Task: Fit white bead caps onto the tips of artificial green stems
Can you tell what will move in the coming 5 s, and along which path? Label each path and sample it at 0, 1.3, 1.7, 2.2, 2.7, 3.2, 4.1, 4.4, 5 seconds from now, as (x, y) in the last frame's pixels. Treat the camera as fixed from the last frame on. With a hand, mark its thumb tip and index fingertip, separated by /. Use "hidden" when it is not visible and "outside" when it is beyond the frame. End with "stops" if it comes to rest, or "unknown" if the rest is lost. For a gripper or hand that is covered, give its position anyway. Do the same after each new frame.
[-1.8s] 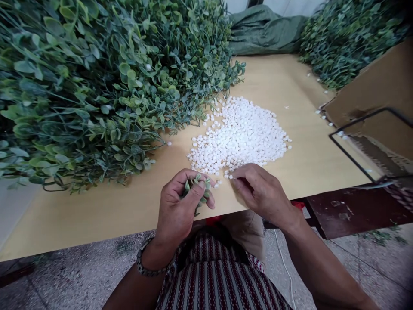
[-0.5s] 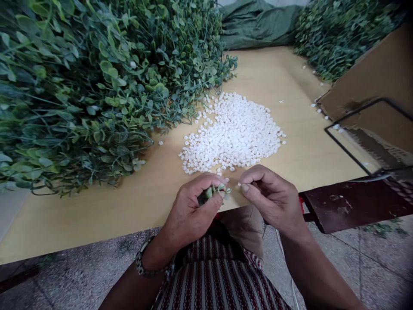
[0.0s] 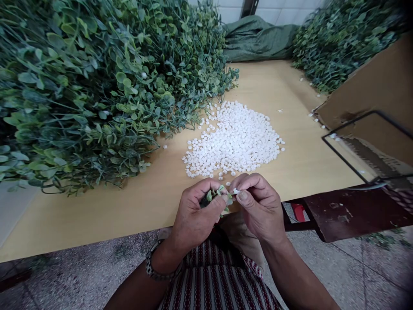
green artificial leaf sprig: (218, 198) (217, 198) (217, 198) (212, 206) (212, 210) (220, 207) (220, 209) stops
white bead cap: (236, 191) (231, 194) (230, 195) (227, 201) (228, 207) (235, 208) (236, 214) (236, 213) (237, 217)
white bead cap: hidden hidden hidden hidden hidden (228, 191) (229, 200) (231, 200) (235, 204)
left hand: (228, 196)/(226, 200) (222, 194)/(221, 203) (225, 195)/(221, 205) (215, 198)/(214, 202) (212, 193)/(215, 192) (222, 196)/(220, 201) (223, 198)/(223, 204) (221, 200)/(224, 206) (225, 203)/(228, 209)
right hand: (239, 192)/(241, 194) (233, 197)/(233, 198) (232, 199)/(232, 200) (245, 213)/(239, 210) (233, 188)/(228, 188) (229, 190)/(232, 191) (231, 199)/(229, 199) (233, 201)/(231, 199) (235, 203)/(236, 202)

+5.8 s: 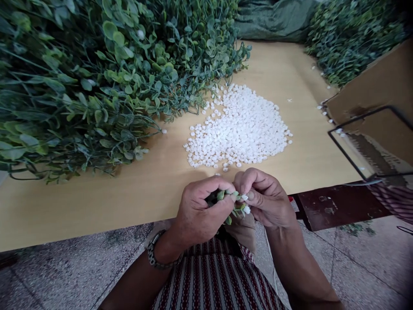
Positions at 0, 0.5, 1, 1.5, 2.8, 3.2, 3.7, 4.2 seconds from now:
green artificial leaf sprig: (230, 203) (232, 202) (230, 202) (238, 198) (236, 194) (235, 198) (225, 192) (220, 197)
white bead cap: (247, 209) (248, 210) (246, 209) (256, 205) (253, 201) (251, 201) (237, 186) (233, 192)
white bead cap: (245, 197) (245, 199) (243, 197) (254, 189) (246, 189) (242, 190) (226, 169) (214, 183)
left hand: (231, 197)/(236, 203) (232, 196)/(238, 206) (230, 198)/(235, 208) (240, 192)/(242, 202) (232, 190)/(239, 200) (231, 189)/(239, 198) (228, 173)/(222, 179) (238, 202)/(229, 196)
right hand: (245, 196)/(246, 196) (245, 196)/(248, 197) (244, 195)/(246, 196) (252, 188)/(255, 189) (248, 187)/(249, 188) (244, 187)/(245, 189) (240, 196)/(241, 190) (239, 197)/(240, 201)

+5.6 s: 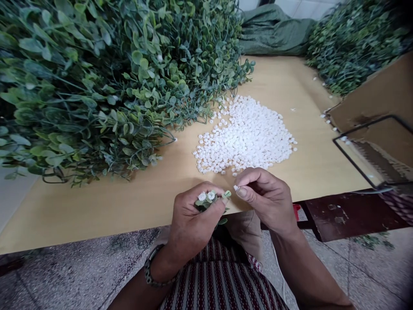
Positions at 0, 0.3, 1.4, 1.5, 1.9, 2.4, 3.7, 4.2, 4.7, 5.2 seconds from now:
green artificial leaf sprig: (213, 203) (221, 203) (222, 201) (222, 201) (224, 202) (224, 202) hidden hidden hidden hidden
white bead cap: (211, 196) (221, 197) (224, 195) (224, 195) (226, 197) (228, 197) hidden hidden hidden hidden
white bead cap: (202, 197) (212, 198) (215, 194) (216, 195) (218, 197) (220, 198) hidden hidden hidden hidden
white bead cap: (236, 188) (244, 189) (240, 195) (240, 196) (239, 196) (239, 197) hidden hidden hidden hidden
left hand: (224, 198)/(226, 202) (237, 198)/(239, 208) (231, 201)/(228, 214) (231, 201)/(228, 214) (231, 202)/(229, 217) (232, 201)/(234, 214) unknown
right hand: (238, 190)/(241, 190) (245, 192)/(249, 193) (241, 198)/(245, 201) (241, 199)/(244, 203) (241, 199)/(241, 203) (241, 203)/(239, 205) (268, 95)/(261, 84) (244, 103)/(227, 101) (219, 97)/(210, 99) (95, 34)/outside

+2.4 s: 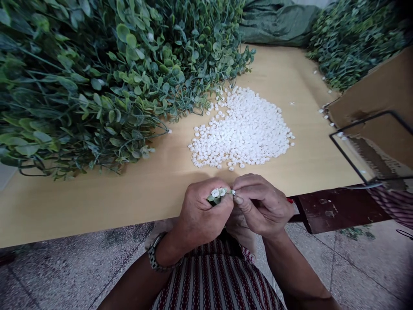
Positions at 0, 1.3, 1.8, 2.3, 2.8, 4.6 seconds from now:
right hand: (236, 197)/(234, 200) (267, 87)/(260, 75) (242, 95)/(225, 92) (215, 85)/(206, 87) (70, 1)/outside (240, 241)/(209, 230)

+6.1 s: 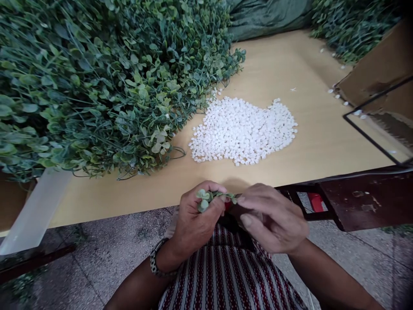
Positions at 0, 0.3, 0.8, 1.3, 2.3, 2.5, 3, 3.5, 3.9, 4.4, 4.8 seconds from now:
green artificial leaf sprig: (212, 199) (218, 203) (220, 207) (213, 203) (214, 190) (220, 192) (222, 193) stops
white bead cap: hidden hidden hidden hidden (238, 176) (238, 183) (237, 187) (238, 189) (236, 189) stops
left hand: (225, 196)/(228, 198) (232, 204)/(226, 211) (234, 209)/(233, 190) (225, 201)/(230, 202) (226, 187)/(230, 192) (231, 191)/(238, 199) (229, 191)/(232, 206) (229, 193)/(232, 207) (231, 194)/(233, 207) (230, 195)/(230, 209) (232, 195)/(229, 210)
right hand: (246, 214)/(239, 206) (233, 202)/(221, 200) (236, 201)/(232, 206) (254, 183)/(250, 186) (239, 181)/(236, 175) (237, 187)/(236, 184) (237, 193)/(235, 187) (237, 194)/(235, 187) (238, 193)/(236, 189) (239, 197)/(236, 196) (239, 198)/(237, 199)

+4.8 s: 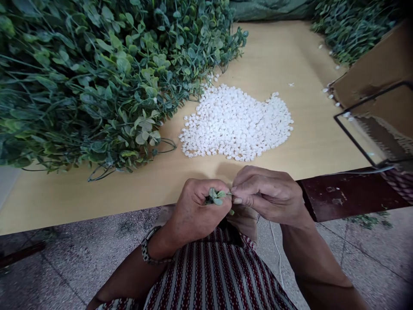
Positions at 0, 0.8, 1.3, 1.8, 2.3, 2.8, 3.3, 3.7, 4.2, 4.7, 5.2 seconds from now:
green artificial leaf sprig: (218, 196) (216, 195) (217, 195) (209, 183) (206, 187) (207, 176) (210, 181) (214, 184) (214, 185) stops
white bead cap: (233, 194) (231, 196) (231, 196) (221, 173) (210, 178) (211, 165) (214, 170) (219, 172) (220, 173) (222, 176) (223, 178)
white bead cap: hidden hidden hidden hidden hidden hidden (237, 177) (242, 181) (239, 183) (237, 187) (236, 187)
left hand: (227, 197)/(224, 213) (226, 199)/(226, 214) (226, 199)/(223, 215) (225, 181)/(222, 182) (226, 187)/(224, 192) (223, 177)/(222, 178) (225, 181)/(224, 184) (226, 185)/(229, 188) (224, 188)/(228, 191) (225, 189)/(226, 195) (224, 190)/(225, 197)
right hand: (235, 200)/(235, 203) (232, 205)/(237, 207) (232, 203)/(235, 208) (234, 203)/(232, 190) (247, 185)/(242, 185) (240, 157)/(237, 159) (236, 184)/(244, 183) (238, 186)/(243, 181) (235, 190)/(243, 184) (233, 195)/(243, 188) (232, 194)/(240, 187)

